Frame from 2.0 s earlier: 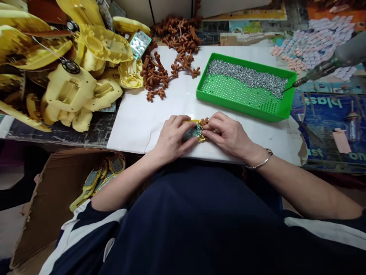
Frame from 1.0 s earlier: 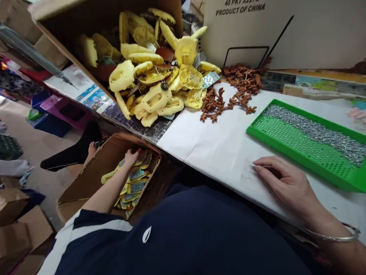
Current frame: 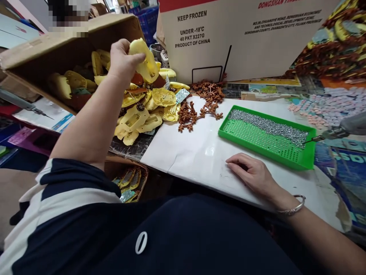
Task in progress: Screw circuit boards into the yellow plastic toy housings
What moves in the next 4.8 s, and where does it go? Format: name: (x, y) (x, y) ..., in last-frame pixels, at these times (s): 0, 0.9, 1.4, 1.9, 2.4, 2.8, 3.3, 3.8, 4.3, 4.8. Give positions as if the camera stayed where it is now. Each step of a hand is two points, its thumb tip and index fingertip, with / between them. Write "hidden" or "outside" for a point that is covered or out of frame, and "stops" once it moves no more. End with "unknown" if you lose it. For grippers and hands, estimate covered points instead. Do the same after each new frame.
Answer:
yellow plastic toy housing: (167, 103) (193, 162) (193, 165) (193, 165) (201, 165) (215, 168) (215, 169) (216, 169) (214, 168) (214, 164)
yellow plastic toy housing: hidden (173, 137) (178, 134) (162, 127) stops
circuit board with grey keypad: hidden (188, 141) (189, 143) (192, 144) (197, 145) (204, 147) stops
small round black speaker: hidden hidden hidden (180, 143) (205, 151) (232, 164) (231, 163) (226, 168) hidden hidden
right hand: (228, 163)/(226, 165) (222, 152)/(220, 155) (194, 145)/(190, 147) (179, 141)/(177, 142) (210, 150)/(204, 150) (242, 170)/(232, 166) (233, 162)/(230, 163) (229, 169)/(224, 168) (228, 167)/(229, 174) (221, 150)/(218, 151)

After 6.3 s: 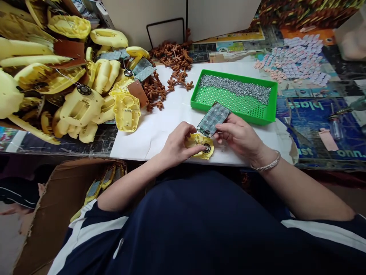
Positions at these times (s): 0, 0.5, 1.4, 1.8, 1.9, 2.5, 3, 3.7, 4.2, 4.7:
circuit board with grey keypad: (213, 119) (218, 130) (222, 137) (216, 134) (216, 132) (208, 133) (205, 133) (202, 133) stops
left hand: (208, 148)/(194, 137) (200, 144)/(201, 145) (205, 149)/(201, 150) (203, 156)/(205, 150) (202, 155)/(205, 150) (202, 154)/(204, 149) (203, 154)/(204, 149) (202, 155)/(204, 150) (201, 155)/(205, 148) (197, 155)/(203, 148)
right hand: (212, 128)/(212, 121) (213, 136)/(217, 132) (218, 143)/(223, 136) (212, 140)/(215, 134) (211, 136)/(213, 132) (205, 139)/(202, 130) (204, 137)/(198, 132) (203, 136)/(205, 136) (203, 136)/(212, 134) (202, 136)/(212, 133)

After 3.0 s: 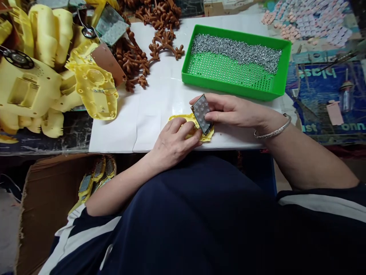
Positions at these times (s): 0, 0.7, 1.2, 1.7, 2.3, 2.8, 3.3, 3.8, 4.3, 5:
yellow plastic toy housing: (192, 127) (192, 127) (192, 128) (192, 128) (187, 128) (184, 129) stops
circuit board with grey keypad: (202, 114) (198, 115) (198, 116) (197, 116) (190, 123) (187, 126) stops
left hand: (199, 140)/(201, 133) (199, 140)/(201, 134) (197, 141)/(202, 133) (193, 141)/(200, 132) (186, 141)/(176, 108) (184, 140)/(165, 100) (183, 139)/(164, 98) (183, 139)/(164, 98) (184, 141)/(164, 100) (183, 140)/(170, 106)
right hand: (200, 120)/(193, 113) (199, 118)/(202, 117) (199, 118)/(210, 114) (198, 119)/(211, 113) (190, 123)/(187, 121) (186, 123)/(175, 123) (185, 125)/(176, 125) (184, 124)/(175, 125) (184, 124)/(179, 126) (185, 123)/(178, 126)

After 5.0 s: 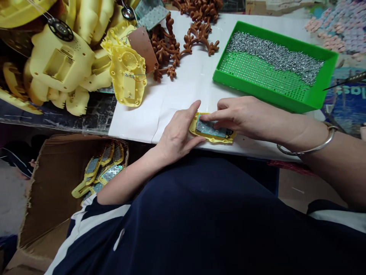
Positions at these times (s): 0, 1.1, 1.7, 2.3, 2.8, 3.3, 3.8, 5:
yellow plastic toy housing: (212, 128) (222, 128) (224, 128) (223, 127) (221, 128) (222, 128) (222, 129) (253, 122)
circuit board with grey keypad: (212, 126) (220, 128) (222, 128) (221, 127) (220, 128) (221, 128) (219, 127) (252, 121)
small round black speaker: hidden (236, 131) (237, 131) (236, 129) (235, 129) (234, 130) (237, 131) (276, 118)
grey electric screwdriver: (356, 78) hidden hidden outside hidden hidden hidden hidden
left hand: (207, 139)/(204, 101) (215, 136)/(219, 135) (215, 136)/(220, 135) (216, 136)/(220, 135) (217, 137)/(219, 136) (218, 138)/(218, 136) (210, 138)/(219, 130) (241, 135)/(242, 122)

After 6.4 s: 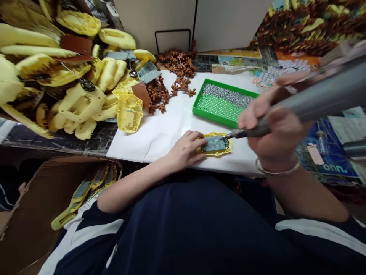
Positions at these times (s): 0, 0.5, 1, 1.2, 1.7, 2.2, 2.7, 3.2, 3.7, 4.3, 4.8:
yellow plastic toy housing: (214, 144) (196, 146) (196, 146) (196, 146) (201, 145) (202, 145) (202, 145) (202, 144) (201, 144) (126, 160) (78, 194)
circuit board with grey keypad: (213, 144) (195, 145) (195, 145) (195, 145) (201, 145) (202, 146) (201, 146) (202, 144) (201, 144) (124, 160) (77, 193)
small round black speaker: (226, 143) (209, 145) (209, 145) (209, 145) hidden hidden hidden hidden hidden hidden hidden
grey electric screwdriver: (312, 103) (350, 82) outside stops
brown plastic antler piece: hidden hidden hidden (199, 114) (219, 133) (212, 139) (216, 144) (217, 147) (216, 148) (147, 156) hidden
left hand: (205, 154)/(207, 144) (173, 92)/(171, 98) (189, 98)/(186, 102) (204, 112)/(197, 119) (208, 150)/(207, 141) (207, 151)/(206, 145) (206, 151)/(205, 146) (206, 151)/(205, 146) (206, 150)/(205, 147) (134, 173)/(135, 158) (88, 189)/(76, 195)
right hand: (259, 114)/(284, 84) (309, 76)/(363, 55) unknown

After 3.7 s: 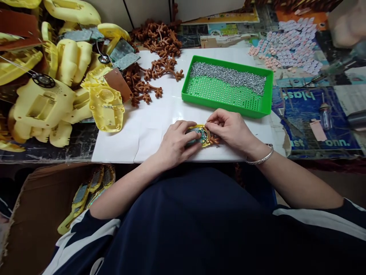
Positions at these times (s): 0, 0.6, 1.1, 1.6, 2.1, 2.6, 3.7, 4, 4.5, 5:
yellow plastic toy housing: (196, 135) (111, 165) (75, 200) hidden hidden hidden hidden hidden hidden hidden
yellow plastic toy housing: (106, 108) (106, 108) (106, 108) (102, 107) (81, 94) (91, 100) (173, 133) (169, 142) stops
circuit board with grey keypad: (196, 135) (109, 164) (73, 200) hidden hidden hidden hidden hidden hidden hidden
brown-backed circuit board: (118, 85) (118, 85) (118, 85) (118, 85) hidden hidden (202, 126) (207, 125) (207, 123) (203, 118)
small round black speaker: hidden hidden hidden hidden (121, 75) hidden (219, 122) (219, 129) (212, 131) (206, 131)
brown plastic antler piece: (213, 137) (135, 157) hidden hidden hidden hidden hidden hidden hidden hidden
left hand: (201, 142)/(200, 137) (120, 179)/(121, 160) (83, 195)/(73, 201) (95, 108)/(85, 94) (66, 89)/(52, 77) (77, 104)/(69, 77) (179, 117)/(183, 110) (211, 130)/(207, 114) (202, 133)/(207, 108) (200, 126)/(203, 96)
right hand: (207, 124)/(209, 125) (213, 123)/(213, 124) (195, 123)/(193, 128) (137, 81)/(134, 87) (127, 79)/(115, 75) (132, 82)/(127, 82) (211, 128)/(210, 124) (213, 130)/(214, 128) (210, 133)/(210, 130) (208, 130)/(209, 125)

